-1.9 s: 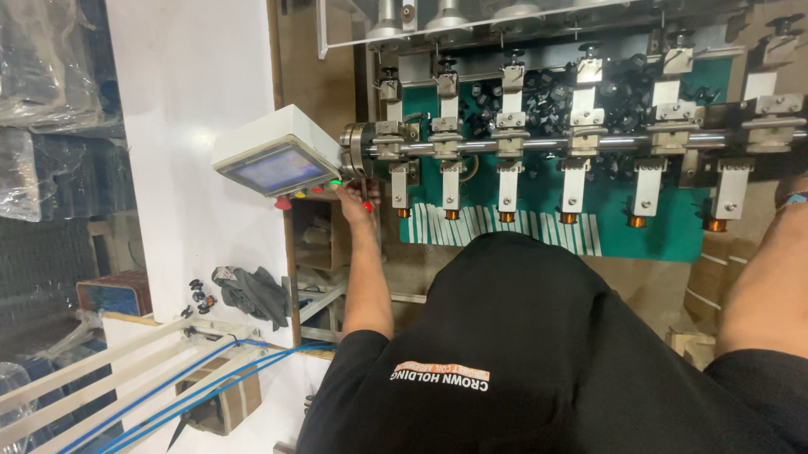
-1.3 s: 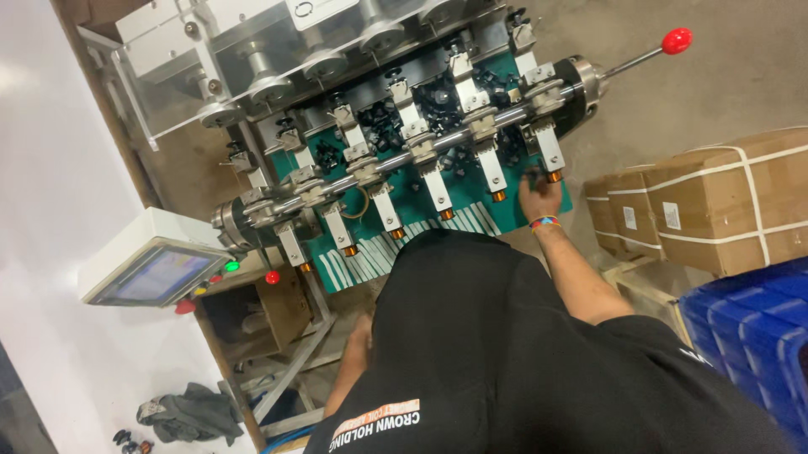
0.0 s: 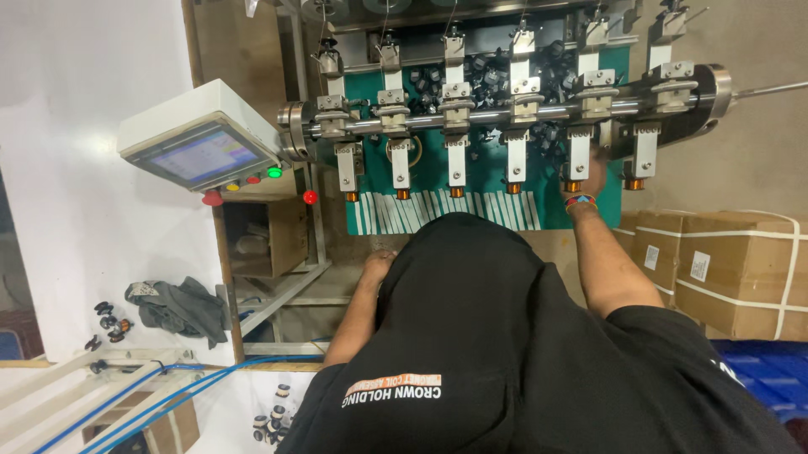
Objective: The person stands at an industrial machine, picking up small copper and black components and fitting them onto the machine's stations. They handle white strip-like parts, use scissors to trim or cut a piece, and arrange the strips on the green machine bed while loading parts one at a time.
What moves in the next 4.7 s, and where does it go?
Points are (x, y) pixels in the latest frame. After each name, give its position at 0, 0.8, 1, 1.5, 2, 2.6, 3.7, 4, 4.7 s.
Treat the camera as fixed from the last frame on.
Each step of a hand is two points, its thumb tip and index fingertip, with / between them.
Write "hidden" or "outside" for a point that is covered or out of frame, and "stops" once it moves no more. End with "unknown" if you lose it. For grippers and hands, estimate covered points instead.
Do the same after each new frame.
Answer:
black-handled scissors: hidden (502, 218) (495, 206) (461, 212) (463, 218) (454, 206) (494, 238) (548, 206) (786, 66)
left hand: (403, 240)/(402, 246) (402, 249)/(397, 247) (400, 249)/(393, 243) (405, 241)/(399, 243) (403, 239)/(395, 239) (438, 327)/(456, 288) (524, 392)/(571, 421) (559, 220)/(580, 188) (662, 48)/(646, 50)
right hand: (570, 142)/(581, 136) (495, 223)/(515, 210) (486, 217)/(504, 201) (460, 225)/(472, 212) (461, 230)/(472, 213) (473, 237)/(479, 215) (492, 250)/(502, 232) (537, 260)/(540, 242) (780, 108)/(791, 39)

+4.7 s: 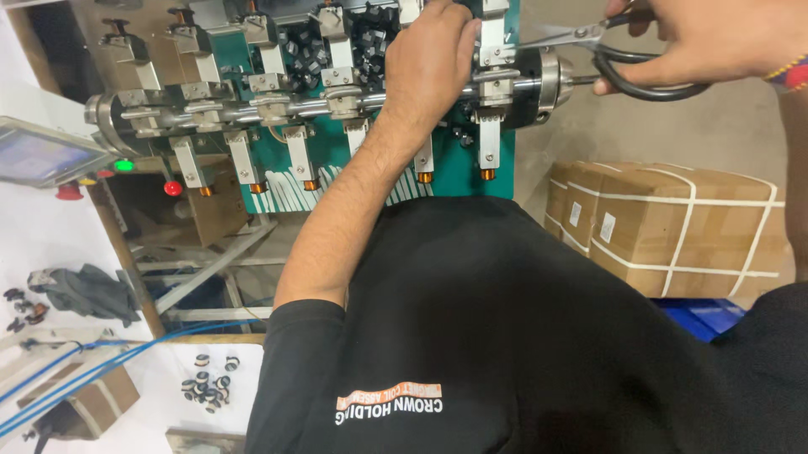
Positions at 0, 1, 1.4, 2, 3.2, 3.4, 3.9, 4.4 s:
black-handled scissors: (606, 48) (567, 142) (528, 58) (468, 69) (410, 65) (376, 81) (396, 149) (338, 76)
left hand: (476, 27)/(465, 26) (529, 23)/(522, 12) (397, 2)/(390, 6) (397, 10)/(384, 15) (324, 26)/(313, 34) (334, 38)/(324, 42) (364, 39)/(357, 38) (253, 27)/(250, 36)
right hand: (594, 99)/(617, 13) (592, 162)/(572, 118) (541, 105)/(546, 31) (489, 88)/(479, 45) (425, 98)/(419, 40) (397, 105)/(387, 56) (413, 167)/(398, 128) (358, 119)/(354, 53)

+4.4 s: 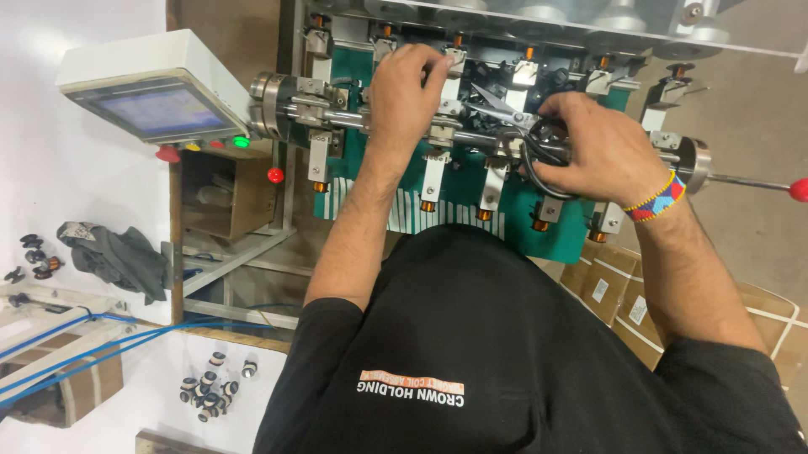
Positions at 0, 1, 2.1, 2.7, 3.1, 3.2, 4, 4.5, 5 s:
black-handled scissors: (528, 126) (480, 179) (417, 165) (400, 167) (416, 225) (423, 228) (426, 244) (486, 271) (546, 282)
left hand: (456, 64)/(444, 69) (476, 90)/(471, 85) (386, 65)/(379, 67) (380, 65)/(374, 62) (474, 86)/(478, 61) (476, 84)/(480, 72) (533, 123)/(526, 107) (629, 85)/(625, 60) (614, 103)/(603, 105)
right hand: (534, 167)/(551, 111) (487, 201)/(488, 160) (433, 186)/(430, 147) (415, 194)/(411, 152) (429, 244)/(418, 207) (438, 249)/(431, 213) (440, 267)/(437, 230) (498, 295)/(496, 261) (563, 306)/(556, 270)

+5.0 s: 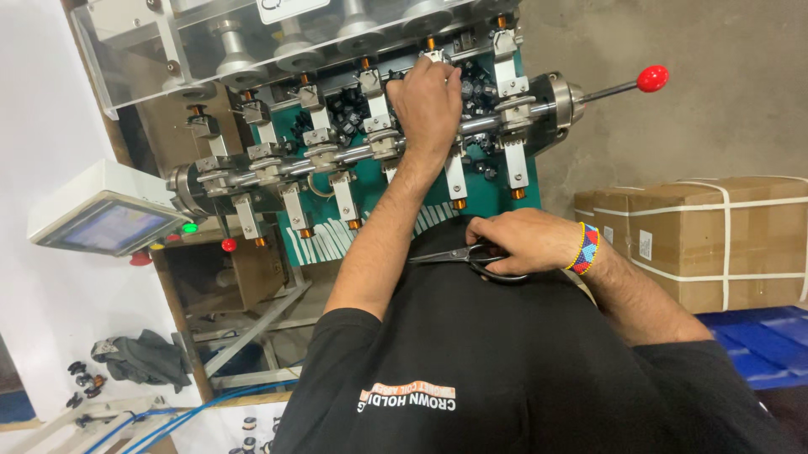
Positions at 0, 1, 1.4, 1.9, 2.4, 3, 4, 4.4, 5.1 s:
black-handled scissors: (470, 255) (531, 246) (515, 243) (367, 174) (216, 161) (244, 223) hidden hidden (481, 148)
left hand: (460, 72)/(454, 77) (536, 64)/(538, 57) (537, 68)/(529, 62) (194, 131)/(193, 132) (201, 134)/(199, 139) (184, 132)/(180, 134) (281, 110)/(277, 113) (309, 108)/(298, 107) (461, 209)/(454, 209)
right hand: (492, 271)/(476, 240) (545, 262)/(535, 233) (538, 253)/(515, 226) (401, 205)/(392, 150) (260, 178)/(256, 136) (284, 229)/(277, 202) (466, 127)/(474, 116) (471, 231)/(469, 223) (522, 231)/(522, 223)

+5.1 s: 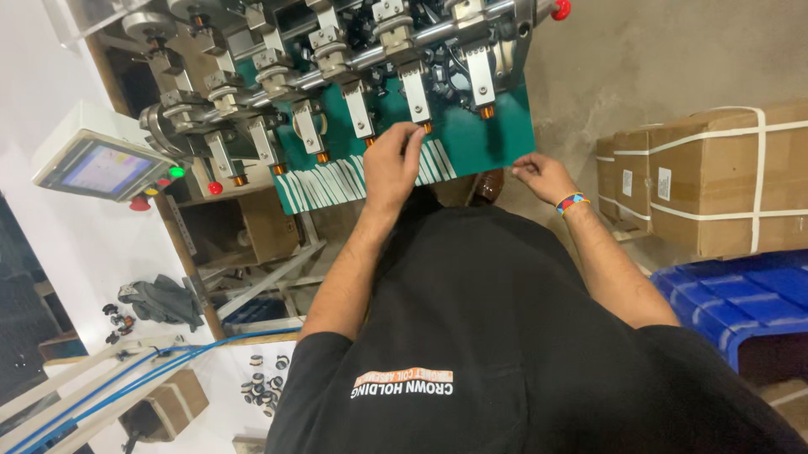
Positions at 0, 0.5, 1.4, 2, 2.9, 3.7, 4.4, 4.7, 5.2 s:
copper coil on black bobbin: (486, 112) (488, 112) (298, 191) (337, 181) (359, 192) (326, 194) (324, 197) (338, 202) (359, 196)
white tape strip: (444, 158) (444, 158) (444, 158) (444, 158) (445, 154) (353, 214) (334, 207) (344, 203) (368, 185)
left hand: (424, 133)/(419, 135) (487, 141)/(483, 142) (321, 199)/(313, 177) (351, 190)/(349, 168) (368, 202)/(357, 185) (343, 210)/(325, 178) (320, 209)/(323, 187) (329, 207)/(343, 193) (354, 205)/(358, 177)
right hand: (511, 167)/(513, 160) (495, 98)/(484, 114) (332, 196)/(334, 216) (347, 202)/(357, 204) (437, 139)/(429, 132) (344, 198)/(339, 183) (339, 219)/(344, 217) (346, 205)/(343, 200) (371, 188)/(374, 174)

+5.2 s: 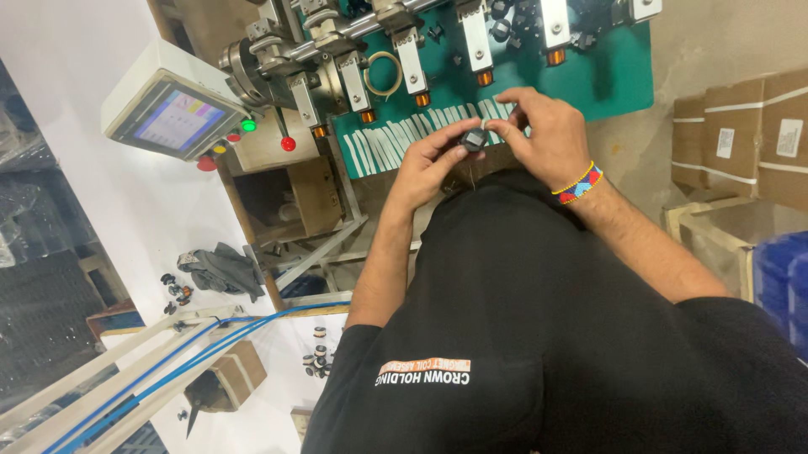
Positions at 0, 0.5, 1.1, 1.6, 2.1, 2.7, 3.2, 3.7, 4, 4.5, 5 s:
copper coil on black bobbin: (475, 139) (538, 143) (590, 64) stops
copper coil on black bobbin: (555, 57) (555, 57) (555, 57) (555, 57) (520, 139) (417, 121) (461, 123) (475, 128) (470, 144) (476, 151) (463, 134)
white tape strip: (486, 125) (551, 139) hidden hidden hidden hidden hidden hidden hidden hidden hidden
white tape strip: (531, 107) (531, 107) (531, 107) (531, 107) (531, 107) (531, 107) (531, 107) (531, 107) (531, 107) (534, 109) (480, 146)
left hand: (465, 150)/(472, 117) (524, 152)/(526, 98) (539, 46)/(547, 30) (545, 72)/(543, 82) (507, 157)/(513, 124) (430, 134)/(429, 107) (469, 138)/(463, 109) (478, 143)/(466, 121) (472, 160)/(460, 139) (478, 165)/(468, 144) (476, 148)/(462, 120)
right hand: (494, 127)/(499, 110) (548, 152)/(539, 129) (582, 64)/(592, 39) (564, 63)/(548, 67) (530, 120)/(536, 152) (460, 155)/(457, 164) (475, 151)/(479, 153) (520, 115)/(515, 113) (534, 90)/(523, 71) (523, 89)/(521, 86) (494, 152)/(487, 133)

